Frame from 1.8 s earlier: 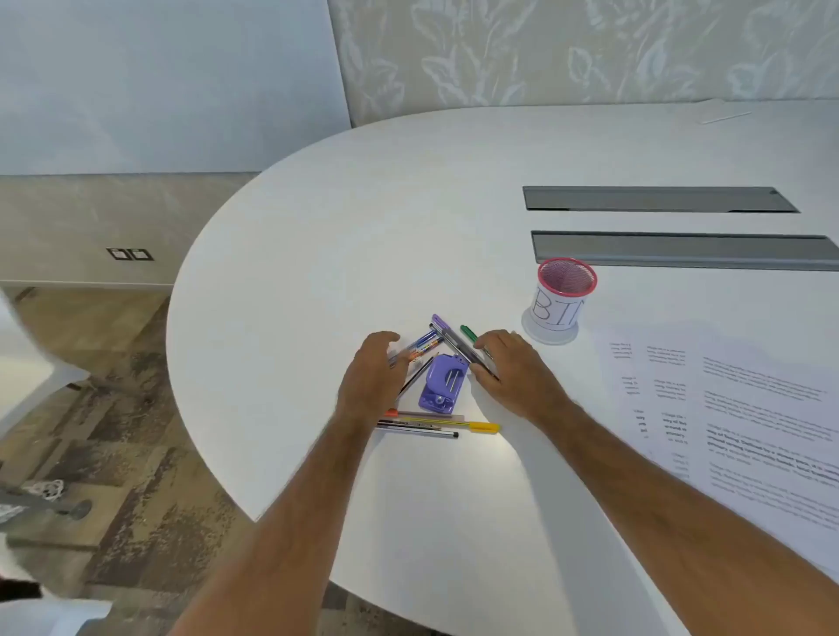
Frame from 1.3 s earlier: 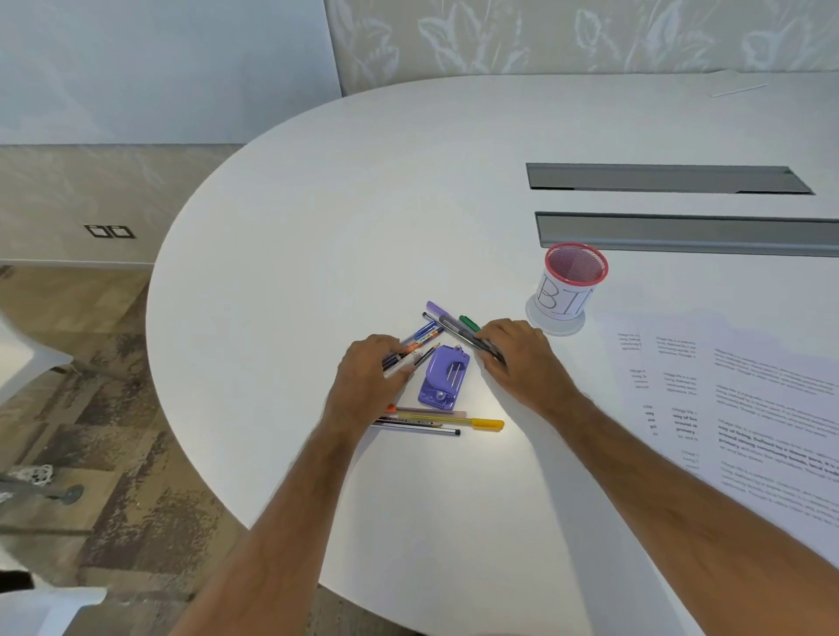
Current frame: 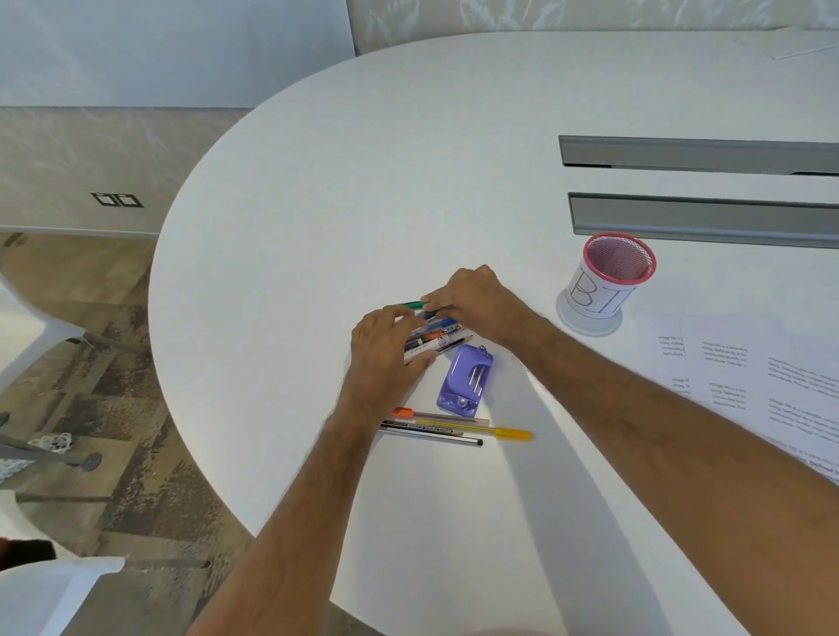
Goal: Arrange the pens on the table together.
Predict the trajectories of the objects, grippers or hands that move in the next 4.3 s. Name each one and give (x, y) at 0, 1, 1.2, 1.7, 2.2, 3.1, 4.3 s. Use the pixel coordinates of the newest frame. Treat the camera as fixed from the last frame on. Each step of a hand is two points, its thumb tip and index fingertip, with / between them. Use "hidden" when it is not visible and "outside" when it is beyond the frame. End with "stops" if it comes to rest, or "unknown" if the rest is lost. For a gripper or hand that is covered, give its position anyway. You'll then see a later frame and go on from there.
bunch of purple, green and gray pens: (422, 311) (417, 301) (410, 300) (393, 312) stops
bunch of blue and orange pens with green marker: (427, 340) (423, 321) (415, 318) (398, 339) (398, 339) (398, 339) (413, 324)
bunch of yellow, orange and black pens: (448, 428) (448, 428) (448, 428) (448, 428) (449, 435) (347, 427) (417, 352)
left hand: (428, 359)/(415, 327) (417, 334)/(402, 296) (411, 331)/(397, 295) (408, 375)/(405, 345) (424, 446)/(427, 420) (315, 436)/(320, 419) (417, 359)/(397, 325)
right hand: (439, 308)/(421, 304) (504, 338)/(486, 329) (513, 358)/(496, 351) (495, 427)/(499, 417) (481, 446)/(472, 431) (412, 435)/(388, 427) (437, 344)/(423, 335)

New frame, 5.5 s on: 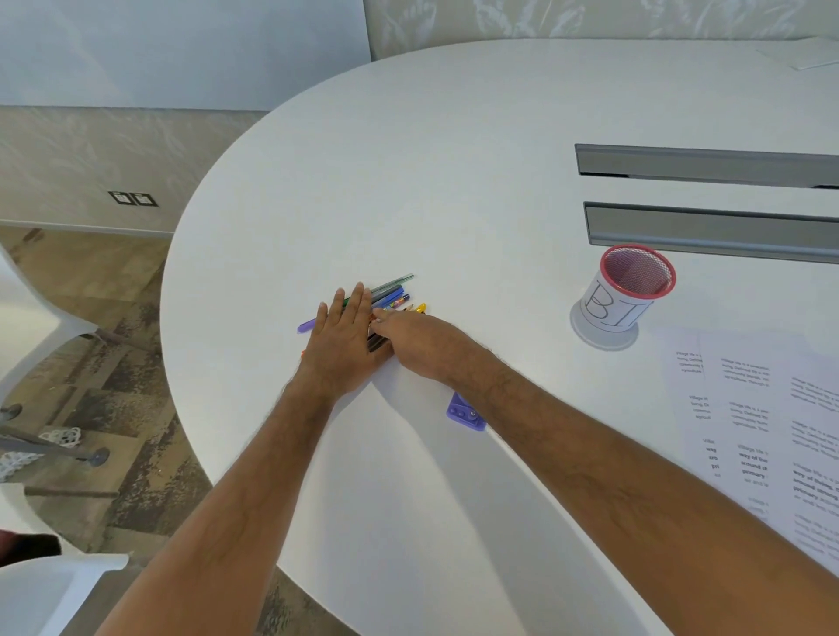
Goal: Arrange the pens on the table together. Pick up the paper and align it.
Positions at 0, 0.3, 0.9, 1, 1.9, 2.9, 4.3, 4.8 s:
bunch of purple, green and gray pens: (371, 292) (368, 294) (353, 307) stops
bunch of blue and orange pens with green marker: (384, 304) (379, 305) (353, 333) stops
bunch of yellow, orange and black pens: (378, 338) (380, 334) (365, 351) stops
stack of printed paper sheets: (773, 433) (773, 433) (773, 433) (773, 433) (773, 433) (756, 461) (721, 448) (694, 443)
left hand: (391, 334)/(364, 290) (394, 336)/(366, 289) (495, 333)/(460, 273) (523, 342)/(488, 280) (731, 440)/(679, 364) (730, 364)/(736, 390) (763, 369)/(761, 398) (755, 385)/(741, 376)
right hand: (403, 339)/(380, 330) (402, 330)/(392, 297) (513, 351)/(520, 310) (536, 360)/(545, 320) (776, 450)/(803, 409) outside (836, 456)/outside (827, 453)/(833, 424)

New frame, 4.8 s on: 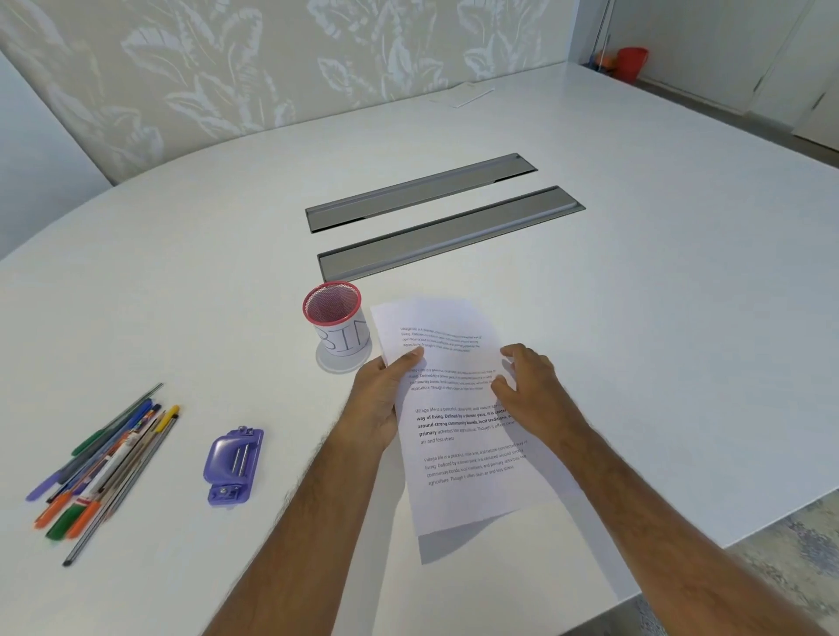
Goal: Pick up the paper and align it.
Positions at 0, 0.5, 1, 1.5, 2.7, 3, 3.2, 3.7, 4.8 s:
stack of printed paper sheets: (455, 409) (441, 415) (380, 384) (336, 315) (352, 336) (351, 333) (353, 330) (362, 327) (362, 363)
left hand: (425, 355)/(427, 350) (398, 386)/(398, 358) (322, 370)/(320, 349) (269, 330)/(261, 301) (303, 356)/(296, 334) (300, 354)/(295, 333) (299, 356)/(293, 329) (301, 358)/(280, 333) (276, 371)/(263, 357)
right hand: (500, 378)/(501, 354) (494, 369)/(512, 348) (419, 348)/(419, 327) (384, 306)/(391, 281) (390, 325)/(390, 307) (392, 330)/(389, 307) (397, 331)/(396, 307) (411, 324)/(414, 298) (450, 330)/(464, 293)

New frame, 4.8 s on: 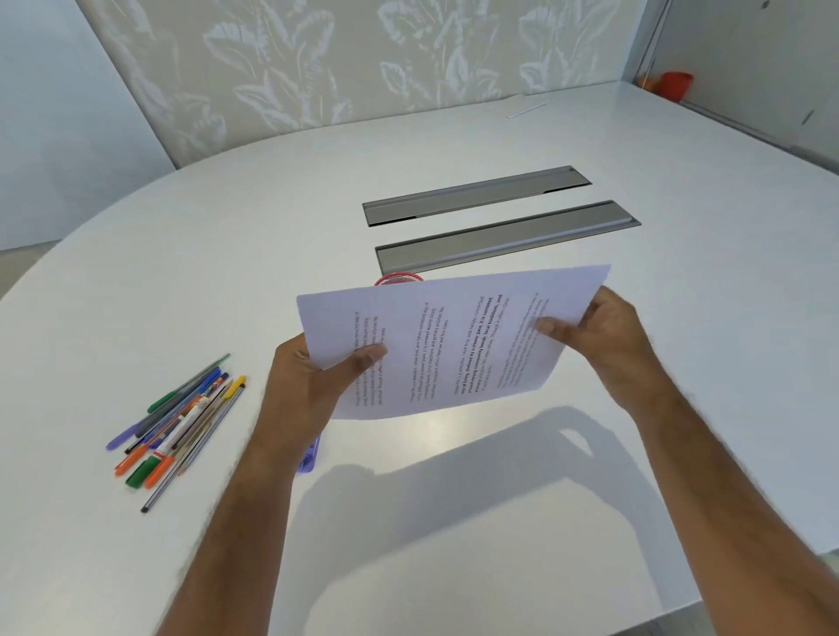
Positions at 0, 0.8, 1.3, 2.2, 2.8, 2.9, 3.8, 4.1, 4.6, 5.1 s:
stack of printed paper sheets: (448, 346) (465, 343) (464, 332) (453, 302) (493, 331) (482, 342) (458, 328) (456, 329) (443, 320) (396, 283)
left hand: (376, 344)/(368, 329) (398, 354)/(393, 351) (393, 356)/(384, 342) (402, 346)/(391, 329) (389, 363)/(387, 341) (406, 363)/(404, 342) (409, 343)/(413, 330) (407, 343)/(411, 331) (398, 349)/(396, 338) (383, 341)/(373, 310)
right hand: (541, 322)/(547, 290) (525, 346)/(528, 340) (520, 353)/(525, 345) (520, 327)/(520, 326) (533, 321)/(537, 303) (524, 325)/(527, 306) (498, 326)/(503, 309) (496, 334)/(502, 316) (499, 342)/(507, 330) (501, 352)/(505, 321)

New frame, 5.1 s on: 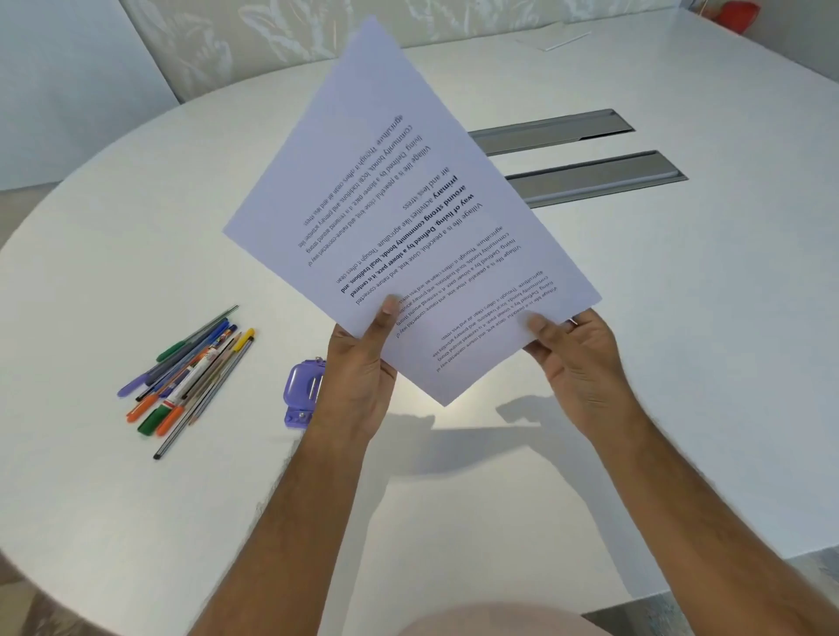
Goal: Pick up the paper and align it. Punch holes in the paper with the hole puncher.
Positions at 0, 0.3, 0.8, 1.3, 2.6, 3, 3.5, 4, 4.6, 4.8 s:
stack of printed paper sheets: (413, 236) (459, 272) (473, 301) (471, 304) (464, 279) (480, 343) (449, 414) (425, 422) (415, 417) (408, 414)
left hand: (397, 300)/(387, 266) (356, 302)/(344, 272) (380, 303)/(379, 289) (396, 322)/(389, 310) (402, 337)/(398, 313) (352, 379)/(351, 361) (285, 377)/(286, 361) (297, 395)/(296, 373) (307, 397)/(304, 376) (309, 398)/(304, 376)
right hand: (526, 318)/(532, 283) (567, 294)/(577, 270) (578, 277)/(588, 261) (556, 298)/(562, 280) (513, 318)/(514, 293) (520, 340)/(530, 309) (481, 381)/(480, 364) (458, 390)/(454, 371) (445, 386)/(442, 370) (440, 385)/(439, 368)

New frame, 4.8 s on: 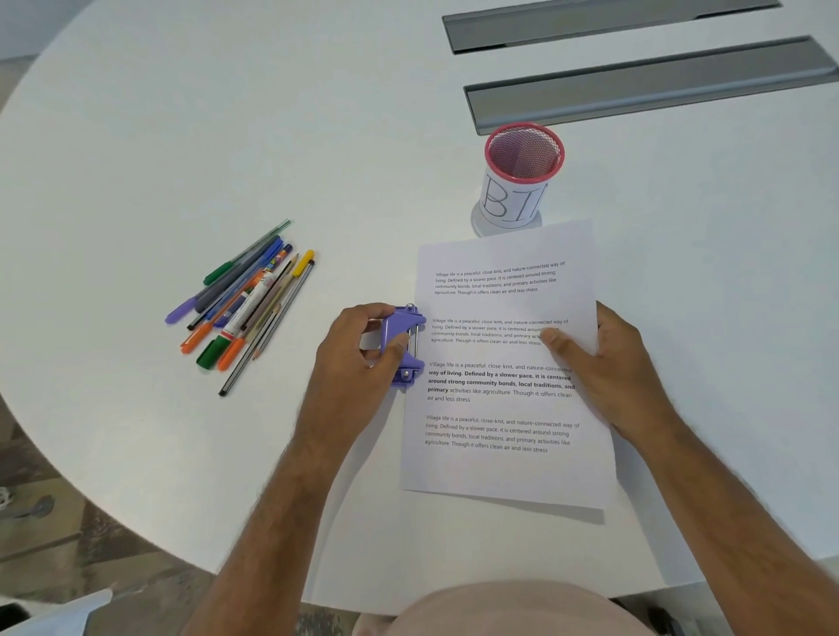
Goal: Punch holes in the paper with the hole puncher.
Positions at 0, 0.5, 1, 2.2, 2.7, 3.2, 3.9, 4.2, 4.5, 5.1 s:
stack of printed paper sheets: (506, 361) (500, 350) (498, 349) (500, 349) (499, 350) (498, 352) (499, 353) (500, 356) (523, 353) (621, 355)
purple hole puncher: (401, 344) (403, 346) (405, 348) (410, 349) (410, 348) (407, 351) (408, 351) (409, 351) (396, 341) (341, 340)
left hand: (393, 338)/(386, 312) (399, 339)/(391, 315) (403, 313)/(395, 298) (400, 264)/(408, 278) (405, 261)/(410, 280) (417, 252)/(412, 279) (396, 322)/(392, 315) (394, 336)/(389, 314) (373, 320)/(367, 299) (320, 315)/(307, 300)
right hand: (548, 329)/(547, 309) (544, 319)/(546, 300) (542, 320)/(543, 301) (542, 321)/(547, 302) (542, 321)/(547, 303) (543, 323)/(545, 306) (541, 323)/(545, 307) (543, 323)/(547, 305) (566, 321)/(566, 300) (668, 322)/(673, 300)

